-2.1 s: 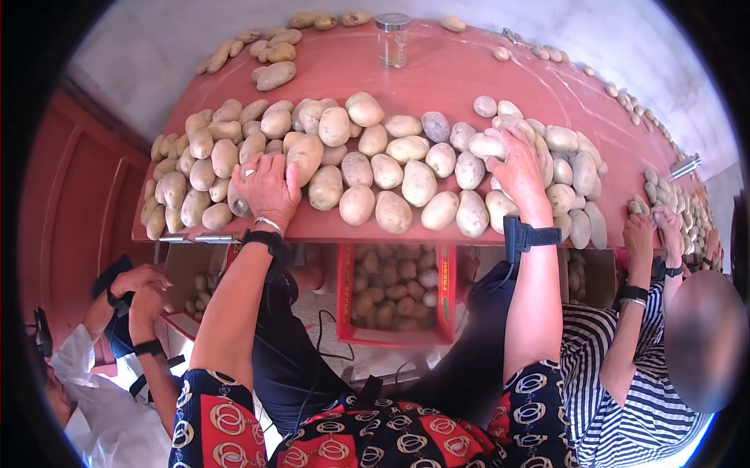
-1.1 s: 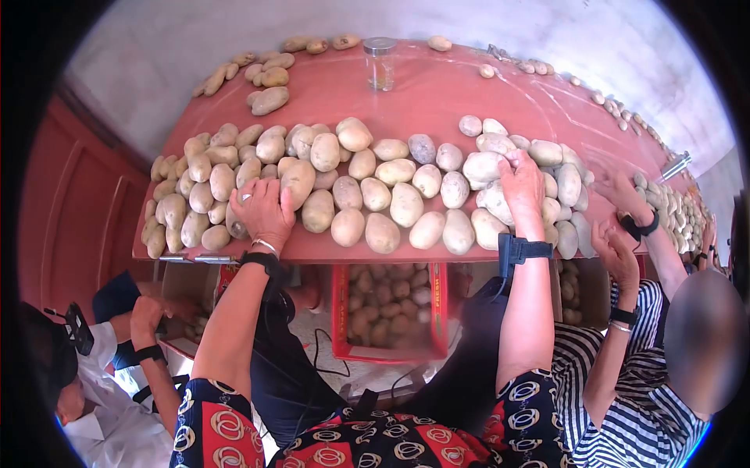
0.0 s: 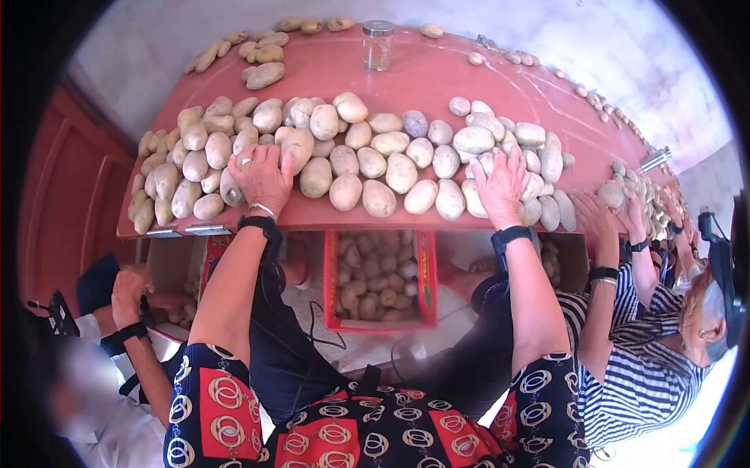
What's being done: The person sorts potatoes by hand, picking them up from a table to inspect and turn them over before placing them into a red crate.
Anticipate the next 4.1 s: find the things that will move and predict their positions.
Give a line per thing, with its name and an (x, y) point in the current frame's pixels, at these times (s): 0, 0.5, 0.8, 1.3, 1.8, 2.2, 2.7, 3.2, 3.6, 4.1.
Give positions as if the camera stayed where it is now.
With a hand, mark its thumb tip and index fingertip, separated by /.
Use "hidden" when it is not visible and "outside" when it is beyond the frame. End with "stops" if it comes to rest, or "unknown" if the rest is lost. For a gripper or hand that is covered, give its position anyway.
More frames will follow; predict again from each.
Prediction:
greenish pale potato: hidden hidden hidden hidden hidden hidden (453, 267) (462, 167) stops
left hand: (287, 156)/(278, 154) (286, 155)/(277, 155) (286, 154)/(277, 149) (377, 220)/(380, 215) (398, 303)/(403, 301) (391, 301)/(399, 296) (459, 290)/(466, 259) (463, 181)/(462, 145) (445, 187)/(452, 167) (356, 257)/(358, 251)

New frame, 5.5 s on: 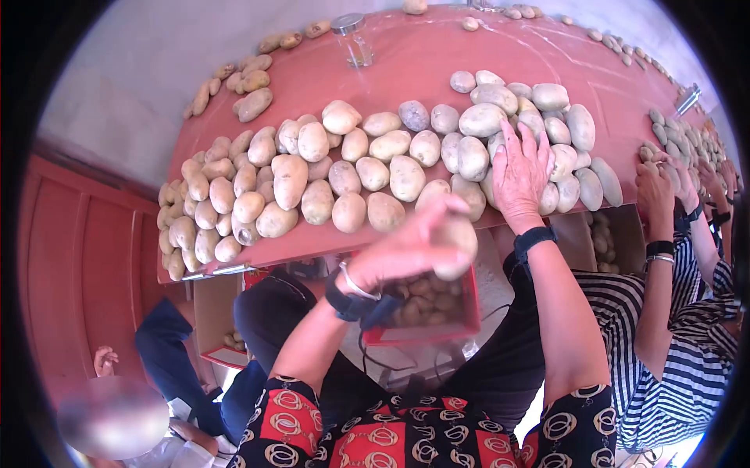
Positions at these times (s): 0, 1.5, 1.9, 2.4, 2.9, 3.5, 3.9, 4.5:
cream oval potato: (455, 246) (442, 123) stops
left hand: (467, 257)/(470, 213) (444, 145)/(437, 111) (389, 92)/(384, 81) (414, 106)/(418, 105) (416, 97)/(414, 85) (408, 299)/(417, 292) (414, 320)/(419, 310) (431, 308)/(429, 303)

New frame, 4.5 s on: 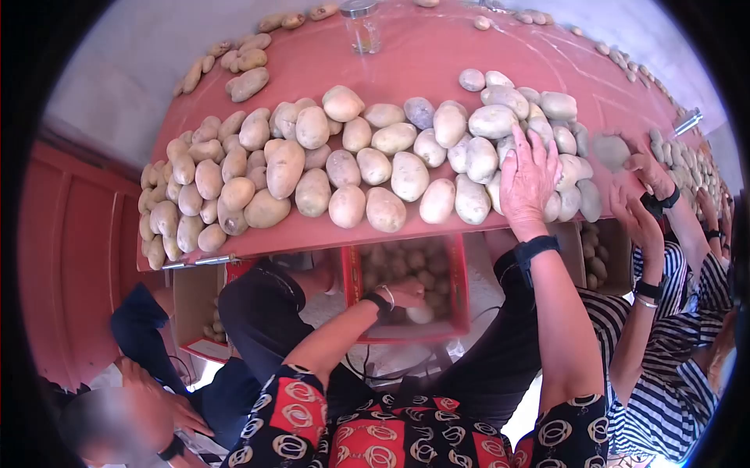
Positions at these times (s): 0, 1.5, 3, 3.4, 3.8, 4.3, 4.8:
large cream oblong potato: (418, 310) (450, 176) stops
left hand: (419, 307)/(418, 301) (466, 200)/(455, 158) (395, 272)/(398, 266) (444, 265)/(446, 253) (449, 270)/(448, 261) (444, 280)/(439, 267) (373, 247)/(366, 201)

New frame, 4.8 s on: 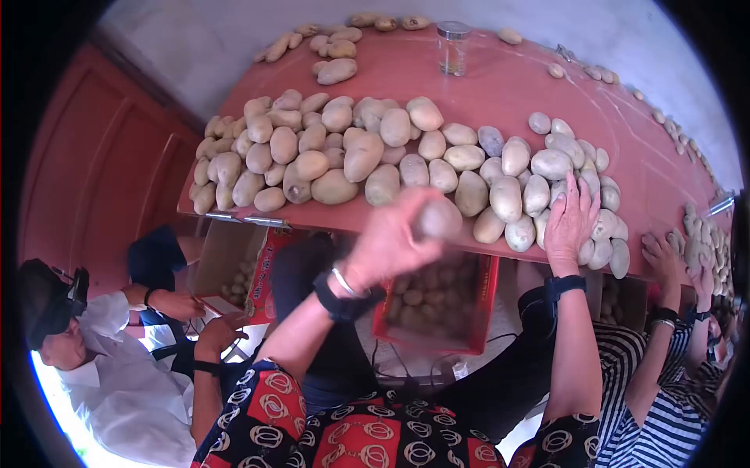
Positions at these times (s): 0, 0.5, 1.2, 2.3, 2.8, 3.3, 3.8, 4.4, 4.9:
round pinkish potato: (438, 220) (399, 155) hidden (399, 156) hidden hidden hidden (396, 154) (396, 154)
yellowish oval potato: hidden hidden hidden (444, 214) (426, 139) stops
purplish blemished potato: (491, 142) (491, 142) (491, 142) (491, 142) (491, 142) (491, 142) (494, 130) (445, 151) (442, 158)
left hand: (434, 241)/(438, 199) (411, 164)/(414, 139) (413, 156)/(404, 136) (400, 171)/(398, 136) (413, 167)/(405, 124) (414, 163)/(420, 128) (402, 137)/(395, 105) (442, 180)/(440, 134) (435, 182)/(435, 139)
right hand: (559, 197)/(568, 171) (559, 194)/(568, 172) (435, 293)/(436, 285) (443, 214)/(452, 186) (422, 137)/(428, 123) (499, 111)/(506, 96) (487, 140)/(488, 119) (444, 172)/(466, 129) (449, 169)/(462, 134)

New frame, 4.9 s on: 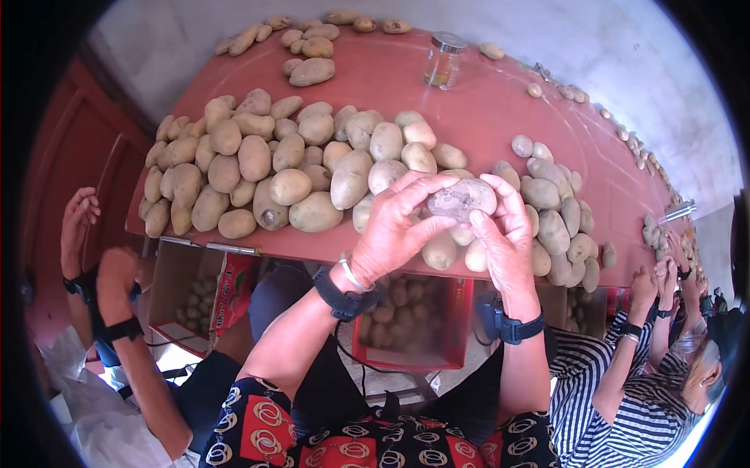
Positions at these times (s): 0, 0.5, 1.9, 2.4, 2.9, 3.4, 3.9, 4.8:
purplish blemished potato: (462, 200) (457, 197) (452, 216) (457, 2) (431, 24) stops
left hand: (450, 224)/(457, 180) (451, 211)/(447, 171) (424, 187)/(430, 177) (310, 138)/(317, 133) (335, 144)/(329, 128) (394, 206)/(392, 167) (392, 205)/(394, 168) (387, 211)/(387, 166)
right hand: (470, 214)/(481, 173) (466, 218)/(483, 174) (487, 198)/(449, 198) (502, 19)/(469, 13) (406, 290)/(395, 291) (440, 311)/(440, 309) (412, 313)/(410, 309) (362, 329)/(364, 321)

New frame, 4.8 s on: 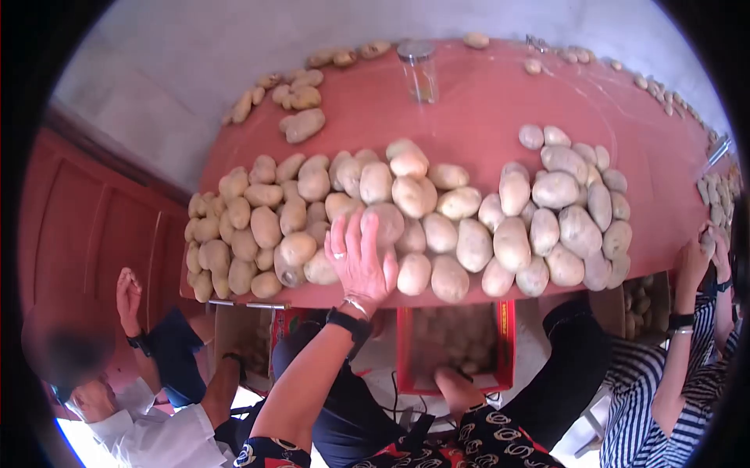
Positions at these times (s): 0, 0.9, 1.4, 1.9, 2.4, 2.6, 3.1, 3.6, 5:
pale tapered potato: hidden (511, 145) (488, 160) (487, 170) (488, 174) (488, 174) (488, 174) (488, 174) hidden
small beige oblong potato: (448, 177) (448, 177) (448, 177) (448, 177) (448, 177) (448, 177) (448, 177) (448, 177) (476, 152)
left hand: (388, 253)/(370, 213) (393, 254)/(376, 214) (387, 253)/(374, 211) (388, 253)/(373, 212) (386, 253)/(372, 213) (386, 253)/(372, 213) (386, 249)/(372, 212) (452, 185)/(461, 149) (484, 145)/(465, 147)
right hand: (416, 355)/(419, 347) (522, 143)/(517, 114) (501, 162)/(484, 143) (484, 165)/(482, 150) (486, 164)/(490, 145) (523, 134)/(520, 122) (539, 216)/(556, 172) stops

